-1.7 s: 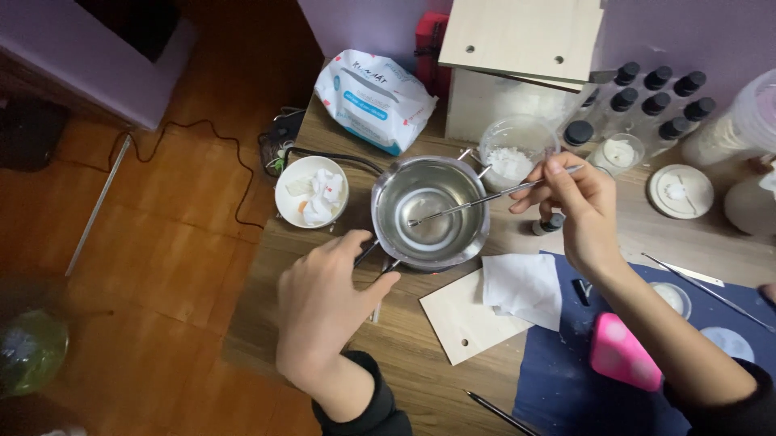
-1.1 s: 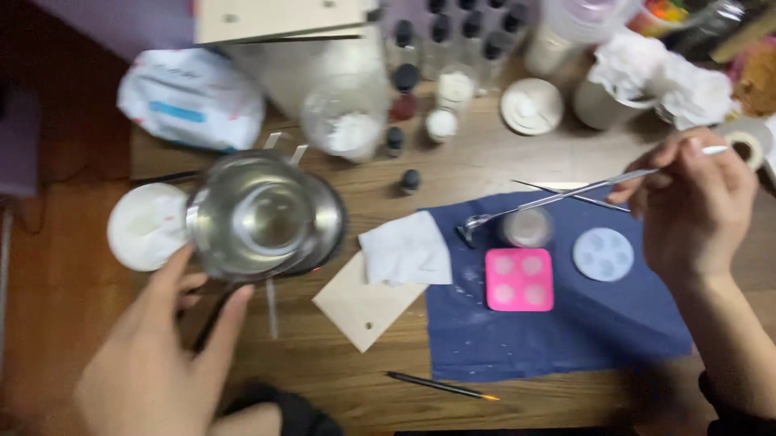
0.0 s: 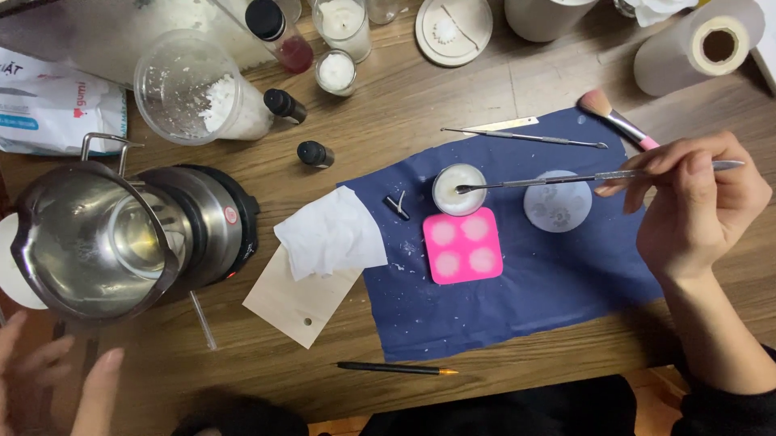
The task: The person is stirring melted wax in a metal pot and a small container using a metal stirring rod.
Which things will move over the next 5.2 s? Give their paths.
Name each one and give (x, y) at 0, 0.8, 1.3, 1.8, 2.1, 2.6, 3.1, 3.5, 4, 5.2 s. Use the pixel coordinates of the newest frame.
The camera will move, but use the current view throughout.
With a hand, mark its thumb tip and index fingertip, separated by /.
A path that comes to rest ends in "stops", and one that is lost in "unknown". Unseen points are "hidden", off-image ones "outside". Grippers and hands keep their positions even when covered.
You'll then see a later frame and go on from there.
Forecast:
long metal stirring rod with spoon tip: (600, 177) (603, 182) (603, 186) (604, 194) (604, 194) (603, 207) (600, 192) (497, 112) (152, 177) (240, 152)
left hand: (119, 352)/(22, 310) (118, 363)/(16, 325) (120, 367)/(16, 326) (118, 368)/(14, 329) (122, 369)/(16, 328) (122, 368)/(16, 326) (122, 371)/(13, 329) (95, 386)/(3, 340) (61, 381)/outside (229, 349)/(199, 342)
right hand: (697, 154)/(662, 173) (703, 163)/(664, 181) (704, 172)/(665, 186) (706, 186)/(660, 200) (705, 186)/(660, 200) (701, 209)/(651, 216) (720, 183)/(681, 205) (597, 58)/(573, 74) (156, 122)/(183, 145) (277, 80)/(284, 107)

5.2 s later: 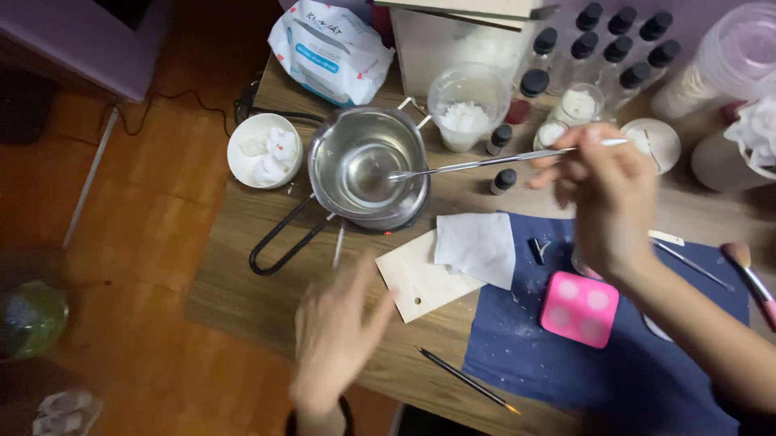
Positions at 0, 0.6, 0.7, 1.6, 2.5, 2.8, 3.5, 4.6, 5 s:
long metal stirring rod with spoon tip: (509, 159) (727, 227) (754, 237) (734, 264) (736, 288) (732, 289) (736, 295) (737, 306) (734, 295)
left hand: (392, 285)/(367, 269) (416, 223)/(313, 226) (417, 222)/(318, 226) (404, 229)/(321, 226) (347, 239)/(352, 267) stops
right hand: (585, 131)/(561, 147) outside outside outside outside outside outside outside outside

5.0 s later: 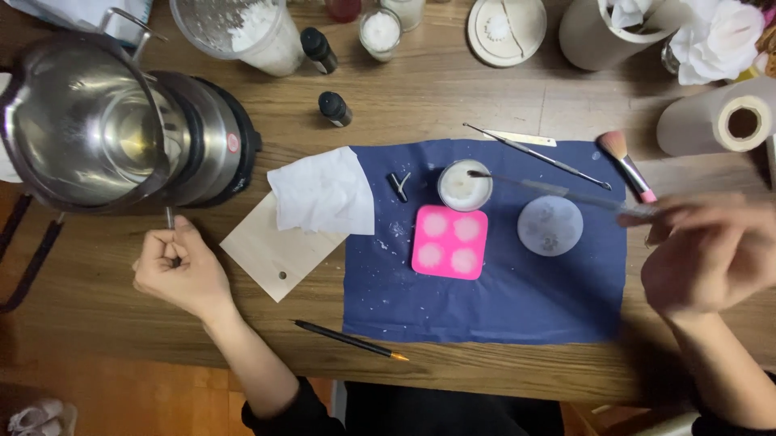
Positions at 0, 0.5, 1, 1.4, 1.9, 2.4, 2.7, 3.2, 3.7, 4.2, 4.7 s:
long metal stirring rod with spoon tip: (594, 201) (345, 80) (92, 94) (182, 76) (556, 196) (578, 225) (568, 220) (564, 216) stops
left hand: (177, 221)/(189, 254) (188, 222)/(209, 256) (180, 245)/(191, 284) (178, 249)/(192, 282) (195, 237)/(211, 269) (193, 236)/(203, 271) (190, 240)/(201, 272) (188, 240)/(199, 271) stops
right hand: (729, 214)/(678, 234) (438, 31)/(415, 57) (84, 45)/(126, 78) (205, 20)/(211, 52) (675, 167)/(635, 184) (671, 217)/(633, 229) (655, 211)/(622, 223) (650, 205)/(618, 218) (651, 202)/(619, 216) stops

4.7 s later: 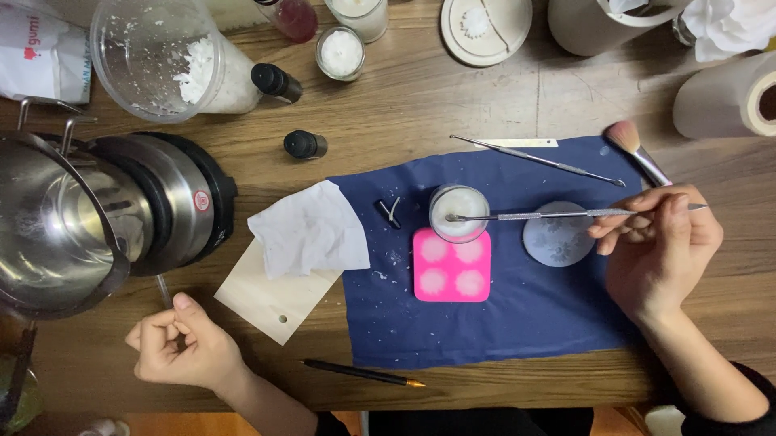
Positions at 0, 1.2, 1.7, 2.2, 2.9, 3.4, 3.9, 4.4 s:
right hand: (680, 196)/(638, 213) (686, 199)/(642, 213) (690, 199)/(642, 212) (693, 197)/(648, 212) (687, 199)/(642, 215) (691, 202)/(644, 214) (703, 203)/(653, 216) (688, 211)/(641, 224)

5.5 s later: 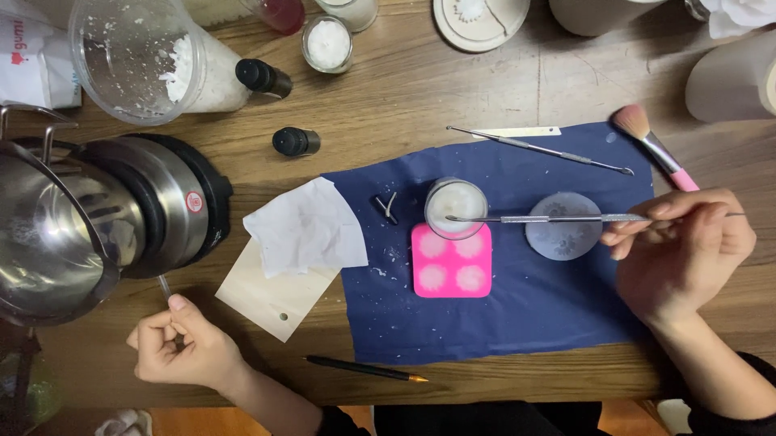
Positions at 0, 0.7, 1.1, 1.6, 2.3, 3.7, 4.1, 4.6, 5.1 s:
long metal stirring rod with spoon tip: (594, 218) (607, 220) (598, 222) (602, 225) (603, 223) (614, 229) (610, 231) (601, 253) (577, 288)
right hand: (718, 207)/(659, 217) (735, 218)/(677, 223) (715, 216)/(660, 224) (724, 221)/(667, 227) (720, 222)/(662, 227) (753, 234)/(690, 234) (752, 261)/(686, 255) (731, 312)/(666, 288) (642, 335)/(628, 317)

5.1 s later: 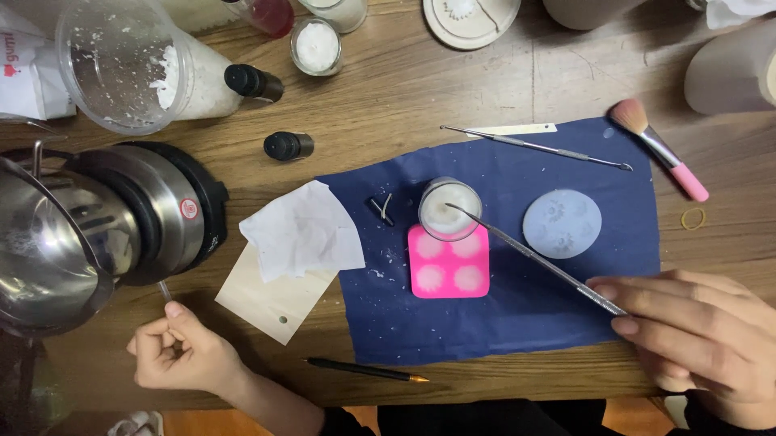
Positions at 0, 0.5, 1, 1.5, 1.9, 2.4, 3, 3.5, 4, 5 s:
long metal stirring rod with spoon tip: (576, 285) (572, 287) (572, 292) (573, 294) (568, 294) stops
right hand: (643, 332)/(628, 314) (628, 336)/(615, 317) (625, 342)/(618, 321) (622, 345)/(616, 321) (621, 341)/(610, 324) (622, 351)/(609, 324) (620, 352)/(607, 333) (631, 370)/(606, 336) (641, 382)/(606, 340) (636, 377)/(609, 336)

